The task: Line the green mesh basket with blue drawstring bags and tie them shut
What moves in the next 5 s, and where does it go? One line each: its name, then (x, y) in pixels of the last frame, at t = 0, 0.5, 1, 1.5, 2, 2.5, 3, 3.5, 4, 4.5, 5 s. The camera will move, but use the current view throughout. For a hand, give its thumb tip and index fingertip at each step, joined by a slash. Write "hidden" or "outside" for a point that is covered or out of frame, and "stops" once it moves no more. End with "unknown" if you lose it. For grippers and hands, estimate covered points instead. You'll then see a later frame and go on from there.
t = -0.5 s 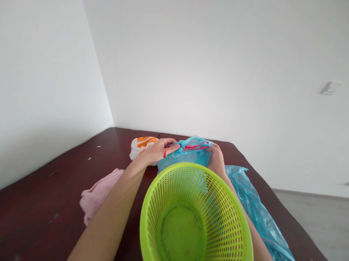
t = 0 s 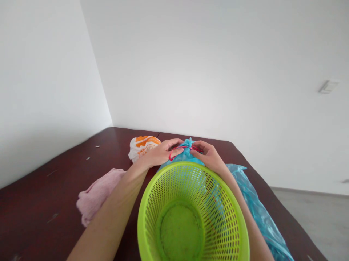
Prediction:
blue drawstring bag: (187, 154) (190, 155) (190, 151) (177, 149) (178, 147) (183, 149) (180, 151) (186, 152) (178, 149) (177, 150) (183, 149)
left hand: (184, 150)/(187, 149) (189, 149)/(187, 150) (174, 137)/(174, 139) (165, 126)/(163, 130) (157, 130)/(154, 125) (153, 127)/(156, 135) (154, 121)/(155, 122) (177, 142)/(172, 147) (169, 133)/(167, 132) (170, 138)/(174, 137) (175, 141)/(166, 143)
right hand: (191, 150)/(191, 147) (192, 150)/(192, 150) (220, 139)/(223, 141) (195, 145)/(197, 140) (204, 145)/(212, 151) (217, 141)/(223, 146) (211, 140)/(210, 145) (210, 135)/(213, 153) (203, 141)/(202, 142) (193, 153)/(197, 151) (198, 142)/(197, 153)

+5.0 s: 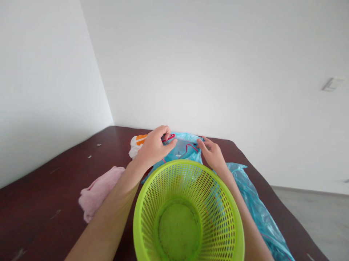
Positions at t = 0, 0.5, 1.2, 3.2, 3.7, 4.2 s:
blue drawstring bag: (183, 148) (184, 148) (176, 146) (186, 147) (195, 153) (198, 152)
left hand: (174, 139)/(165, 141) (175, 137)/(174, 134) (173, 127)/(169, 142) (160, 128)/(155, 121) (181, 144)/(177, 148) (185, 155)/(189, 147)
right hand: (198, 140)/(197, 151) (197, 148)/(204, 148) (187, 152)/(194, 152) unknown

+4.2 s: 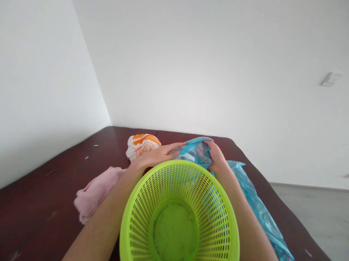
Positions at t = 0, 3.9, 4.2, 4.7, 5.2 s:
blue drawstring bag: (195, 151) (185, 146) (192, 146) (194, 146) (209, 146)
white and orange plastic bag with loop handle: (187, 156) (170, 145) (172, 145) (179, 154) (183, 136)
left hand: (181, 153)/(186, 146) (174, 145)/(174, 142) (172, 145)/(167, 139) (180, 158)/(183, 147) (175, 143)/(174, 128)
right hand: (201, 140)/(203, 144) (196, 143)/(196, 143) (209, 141)/(210, 143) (202, 141)/(203, 139) (220, 144)/(217, 145)

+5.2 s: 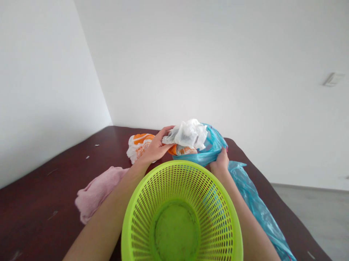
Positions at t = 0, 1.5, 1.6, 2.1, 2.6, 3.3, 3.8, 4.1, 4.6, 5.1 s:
blue drawstring bag: (210, 146) (208, 156) (208, 156) (207, 156) (206, 154) (191, 153) (190, 153) (192, 149) (217, 152) (217, 154)
round orange and white plastic bag: (140, 146) (140, 146) (140, 146) (134, 141) (152, 147) (147, 143) stops
white and orange plastic bag with loop handle: (187, 137) hidden (174, 150) stops
right hand: (221, 145)/(218, 145) (227, 139)/(227, 144) (226, 140)/(227, 144) (223, 141)/(224, 144) (216, 140)/(220, 143) (202, 137)/(197, 146) (195, 151)/(195, 149) (213, 139)/(210, 137) (258, 137)/(255, 146) (247, 120)/(241, 138)

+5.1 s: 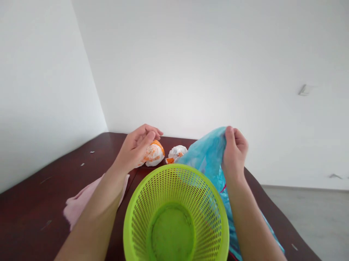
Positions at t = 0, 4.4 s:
blue drawstring bag: (207, 156) (267, 233)
left hand: (157, 134)/(158, 140) outside
right hand: (230, 127)/(227, 142) (250, 172)/(250, 171)

